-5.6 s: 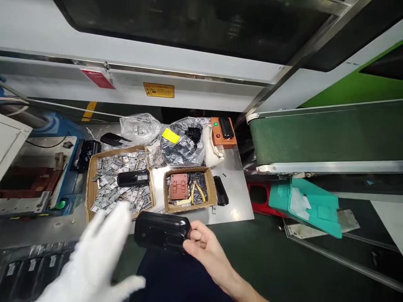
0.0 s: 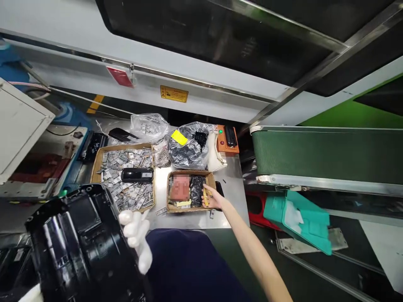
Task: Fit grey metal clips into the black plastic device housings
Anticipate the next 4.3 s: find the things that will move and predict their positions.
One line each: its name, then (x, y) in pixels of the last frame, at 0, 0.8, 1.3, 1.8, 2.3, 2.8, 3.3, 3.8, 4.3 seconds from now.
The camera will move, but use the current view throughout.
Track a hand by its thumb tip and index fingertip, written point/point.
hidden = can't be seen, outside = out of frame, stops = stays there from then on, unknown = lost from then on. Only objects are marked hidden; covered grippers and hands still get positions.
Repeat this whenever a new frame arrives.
black plastic device housing: hidden hidden (9, 258) (107, 214) (176, 211) (202, 228) (198, 227) (177, 201) (157, 181)
grey metal clip: hidden hidden hidden (142, 157) (219, 201) (233, 234) (205, 230) (176, 201) (156, 180)
yellow-handled cutting pliers: (205, 195) (200, 195) stops
right hand: (199, 186)/(199, 193) (167, 174)/(166, 170) (128, 164)/(129, 162) (137, 153)/(140, 153) (224, 203)/(230, 194) (228, 240)/(234, 232) (210, 233)/(212, 221) (192, 206)/(183, 208) (202, 143)/(200, 143)

